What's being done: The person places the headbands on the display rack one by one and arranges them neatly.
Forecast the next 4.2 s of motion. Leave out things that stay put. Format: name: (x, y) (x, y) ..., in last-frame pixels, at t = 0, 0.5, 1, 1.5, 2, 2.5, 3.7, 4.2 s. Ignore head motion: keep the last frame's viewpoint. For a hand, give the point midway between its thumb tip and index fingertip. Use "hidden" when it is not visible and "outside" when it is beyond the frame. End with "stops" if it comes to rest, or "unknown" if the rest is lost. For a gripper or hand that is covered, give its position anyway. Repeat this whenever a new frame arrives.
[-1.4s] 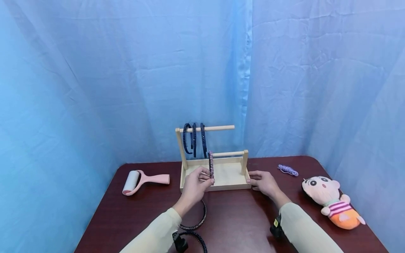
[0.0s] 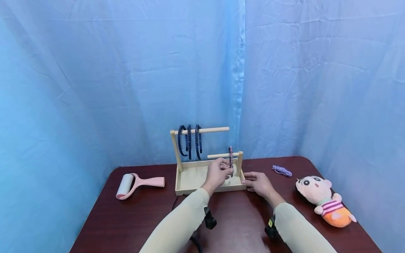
pink beaded headband: (231, 160) (235, 160) (237, 159) (240, 160) stops
gold beaded headband: (175, 202) (175, 202) (175, 202) (175, 202) (175, 202) (175, 202) (174, 225) (167, 226)
left hand: (235, 167) (238, 166) (241, 166) (236, 166) (208, 182) (180, 202) (174, 228) (171, 232)

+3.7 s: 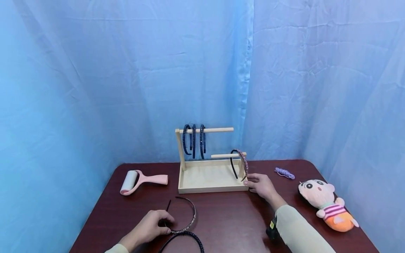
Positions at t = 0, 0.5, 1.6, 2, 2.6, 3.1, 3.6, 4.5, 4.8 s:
gold beaded headband: (184, 217) (176, 217) (162, 197) (164, 197) (187, 187) (202, 174) (208, 168) (225, 163) (230, 163)
left hand: (177, 225) (174, 229) (166, 206) (166, 199) (186, 188) (203, 176) (212, 169) (229, 163) (235, 164)

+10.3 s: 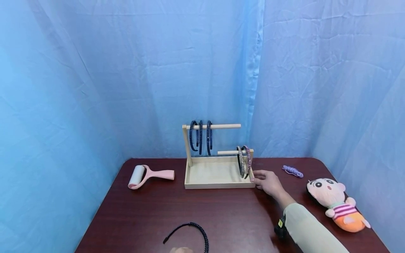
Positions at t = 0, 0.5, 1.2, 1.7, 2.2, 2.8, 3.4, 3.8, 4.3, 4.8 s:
black braided headband: (192, 233) (189, 229) (185, 224) (188, 210) (194, 203) (205, 186) (212, 167) (220, 160) (229, 159) (233, 160)

